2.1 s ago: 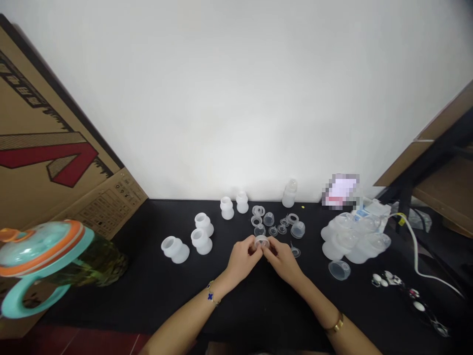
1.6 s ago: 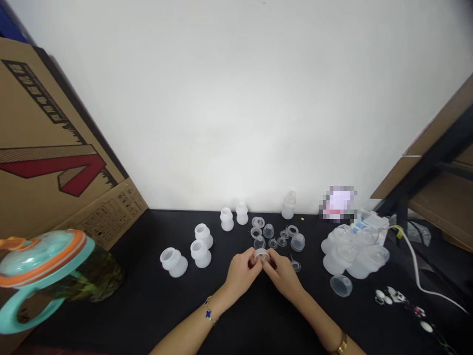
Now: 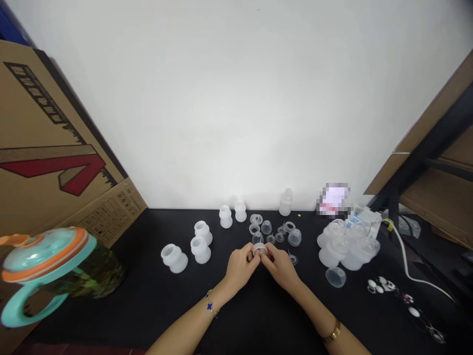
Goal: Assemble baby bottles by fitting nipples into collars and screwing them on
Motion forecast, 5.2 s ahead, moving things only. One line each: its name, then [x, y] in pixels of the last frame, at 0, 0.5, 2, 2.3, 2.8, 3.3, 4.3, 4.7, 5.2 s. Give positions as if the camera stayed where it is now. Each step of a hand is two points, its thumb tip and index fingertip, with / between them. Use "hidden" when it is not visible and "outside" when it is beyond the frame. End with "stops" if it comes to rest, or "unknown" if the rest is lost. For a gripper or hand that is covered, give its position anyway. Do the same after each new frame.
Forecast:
right hand: [260, 252]/[267, 260] [260, 252]/[266, 261] [259, 252]/[259, 252] [258, 252]/[257, 252] [259, 251]/[257, 249] [260, 250]/[258, 252] [260, 251]/[264, 260] stops

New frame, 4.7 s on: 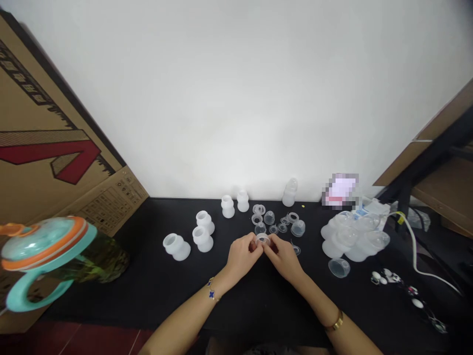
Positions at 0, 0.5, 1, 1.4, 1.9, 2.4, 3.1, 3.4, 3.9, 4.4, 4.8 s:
left hand: [259, 243]/[255, 251] [260, 243]/[254, 251] [260, 244]/[254, 252] [260, 244]/[254, 253] [260, 243]/[254, 252] [260, 242]/[253, 252] [261, 241]/[257, 249] [262, 240]/[261, 237] [258, 240]/[256, 234] [256, 240]/[257, 236] [258, 240]/[258, 237]
right hand: [263, 242]/[267, 250] [263, 243]/[267, 251] [263, 243]/[269, 251] [263, 243]/[270, 251] [263, 242]/[270, 251] [263, 242]/[271, 251] [264, 241]/[269, 250] [264, 240]/[263, 244] [263, 240]/[261, 238] [264, 239]/[262, 235] [263, 240]/[261, 240]

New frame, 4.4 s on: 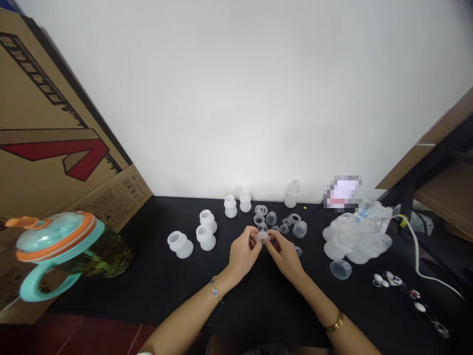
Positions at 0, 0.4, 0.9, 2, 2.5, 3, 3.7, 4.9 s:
right hand: [266, 239]/[264, 235] [265, 240]/[263, 239] [266, 240]/[264, 241] [266, 241]/[267, 246] stops

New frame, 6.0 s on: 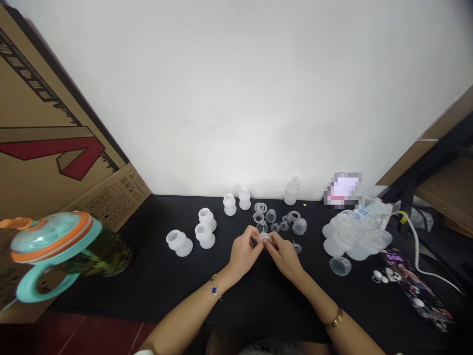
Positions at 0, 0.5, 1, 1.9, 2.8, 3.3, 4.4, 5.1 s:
right hand: [266, 240]/[268, 247] [266, 240]/[267, 247] [265, 238]/[263, 237] stops

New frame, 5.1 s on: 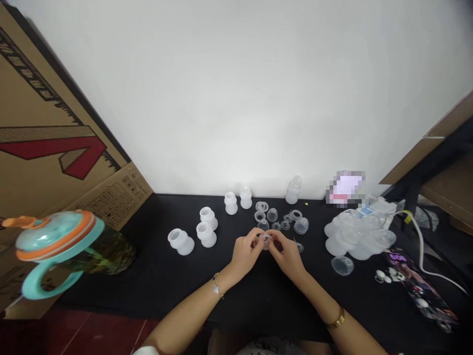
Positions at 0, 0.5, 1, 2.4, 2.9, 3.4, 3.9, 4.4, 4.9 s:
clear bottle collar with nipple: [266, 241] [266, 241] [266, 240] [265, 235] [266, 234] [268, 234] [271, 231] [272, 232] [273, 234]
left hand: [265, 237]/[266, 238] [265, 237]/[267, 237] [265, 237]/[267, 236] [268, 242]/[264, 226] stops
right hand: [268, 239]/[264, 236] [269, 239]/[264, 236] [268, 238]/[265, 235] [270, 236]/[265, 231] [270, 235]/[268, 231] [273, 231]/[271, 231] [277, 228]/[273, 228] stops

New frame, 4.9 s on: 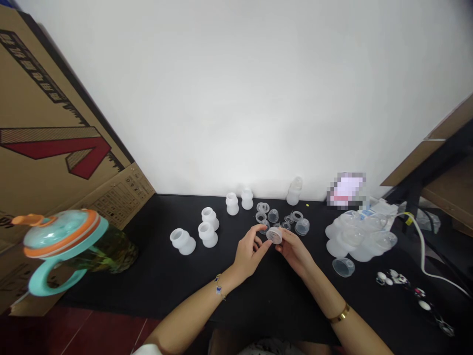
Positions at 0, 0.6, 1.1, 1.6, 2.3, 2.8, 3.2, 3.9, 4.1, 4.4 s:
frosted white baby bottle body: [232, 204] [232, 204] [232, 204] [232, 204] [234, 201] [238, 209] [249, 220] [259, 230] stops
left hand: [270, 240]/[267, 228] [270, 241]/[267, 229] [266, 237]/[264, 226] [250, 220]/[242, 204] [244, 212]/[234, 196] [240, 212]/[239, 211] [243, 215]/[243, 217] [260, 227]/[254, 209] [263, 232]/[253, 205] [266, 235]/[252, 208]

